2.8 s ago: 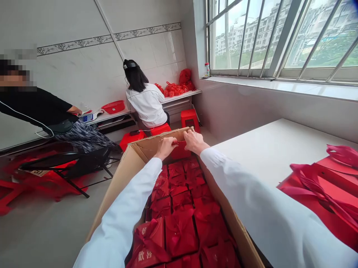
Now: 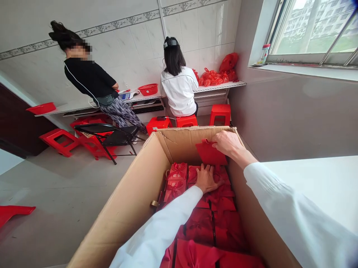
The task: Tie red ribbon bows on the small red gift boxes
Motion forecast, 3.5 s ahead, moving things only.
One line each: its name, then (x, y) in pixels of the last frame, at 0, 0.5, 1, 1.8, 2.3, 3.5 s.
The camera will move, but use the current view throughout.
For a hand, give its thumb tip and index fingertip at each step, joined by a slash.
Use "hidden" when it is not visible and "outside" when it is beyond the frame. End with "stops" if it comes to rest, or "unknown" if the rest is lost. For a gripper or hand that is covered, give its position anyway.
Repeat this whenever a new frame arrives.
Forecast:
flat red gift pouch with loop handle: (211, 153) (208, 165) (209, 161) (215, 154) stops
left hand: (225, 182)/(215, 168) (226, 181)/(216, 160) unknown
right hand: (216, 142)/(217, 143) (209, 144)/(207, 136) (214, 151)/(207, 145) (212, 145)/(208, 145) (208, 145)/(205, 143) (209, 149)/(211, 146)

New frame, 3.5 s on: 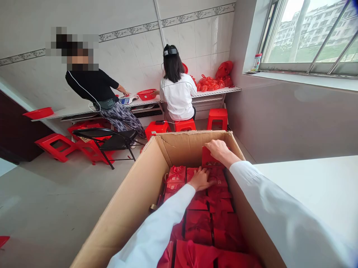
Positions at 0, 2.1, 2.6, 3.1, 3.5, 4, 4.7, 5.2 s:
flat red gift pouch with loop handle: (210, 156) (260, 187) hidden hidden hidden hidden hidden hidden
right hand: (208, 152)/(209, 149) (334, 226)/(289, 168) unknown

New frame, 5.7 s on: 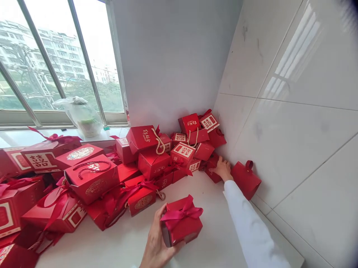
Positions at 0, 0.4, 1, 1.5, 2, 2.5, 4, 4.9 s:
flat red gift pouch with loop handle: (246, 180) (246, 180) (246, 180) (231, 172) (223, 166) (226, 166) stops
red gift box with wide ribbon bow: (182, 221) (182, 224) (173, 234) (174, 235) (174, 237) (155, 254) (150, 251) (149, 240)
small red gift box with narrow ribbon bow: (214, 170) (206, 185) (192, 198) stops
left hand: (179, 238)/(168, 203) (177, 243)/(166, 208) (171, 254)/(157, 214) (171, 256)/(159, 215) (172, 261)/(159, 215) outside/(139, 229) (134, 243)/(138, 230) (150, 228)/(148, 229)
right hand: (209, 169)/(218, 156) (204, 187)/(218, 169) (239, 204)/(256, 198) (228, 178)/(240, 179) (221, 179)/(227, 180) (176, 243)/(177, 230) (172, 217)/(166, 217) (163, 228)/(167, 224)

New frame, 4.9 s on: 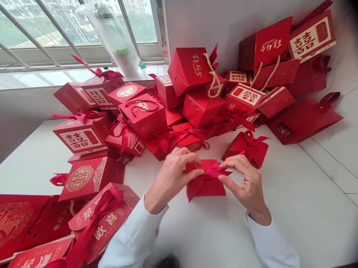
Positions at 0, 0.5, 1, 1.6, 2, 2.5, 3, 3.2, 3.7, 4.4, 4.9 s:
red gift box with wide ribbon bow: (206, 179) (207, 179) (204, 181) (200, 185) stops
left hand: (203, 169)/(200, 169) (205, 179)/(204, 176) (204, 180)/(203, 178) (184, 167)/(190, 174) (190, 159)/(189, 159) (192, 164)/(193, 166) (197, 176)/(195, 173) (203, 178)/(192, 177) (202, 157)/(191, 172) (205, 161)/(195, 176) (208, 173)/(197, 174)
right hand: (218, 172)/(221, 170) (216, 174)/(224, 178) (222, 170)/(230, 182) (216, 201)/(228, 212) (214, 196)/(225, 198) (214, 178)/(216, 174) (216, 179)/(219, 175) (216, 179)/(220, 173) (217, 183)/(219, 182) (212, 183)/(215, 191) (212, 182)/(217, 192)

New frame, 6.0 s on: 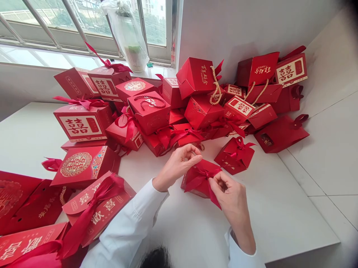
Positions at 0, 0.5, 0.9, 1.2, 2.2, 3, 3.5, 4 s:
red gift box with wide ribbon bow: (200, 179) (200, 179) (201, 179) (201, 179) (201, 178) (200, 166) (201, 167) (201, 163)
left hand: (203, 156)/(200, 158) (201, 155)/(198, 158) (205, 155)/(202, 158) (211, 172)/(205, 169) (200, 172)/(199, 151) (200, 189)/(184, 151) (199, 183)/(184, 152) (192, 171)/(184, 149)
right hand: (211, 179)/(218, 191) (209, 180)/(218, 192) (225, 170)/(226, 172) (219, 171)/(219, 170) (219, 181)/(227, 162) (206, 178)/(202, 175) (202, 178)/(199, 167) (204, 171)/(204, 159)

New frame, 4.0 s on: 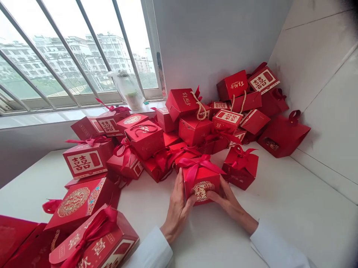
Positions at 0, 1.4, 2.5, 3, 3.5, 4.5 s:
red gift box with wide ribbon bow: (201, 180) (203, 184) (199, 189) (201, 187) (203, 193) (202, 191)
left hand: (194, 191)/(182, 168) (189, 203)/(179, 177) (186, 220)/(182, 185) (192, 226)/(190, 190) (190, 218)/(187, 185) (201, 208)/(178, 172)
right hand: (207, 189)/(206, 175) (204, 201)/(218, 167) (202, 210)/(213, 171) (209, 182)/(209, 168) unknown

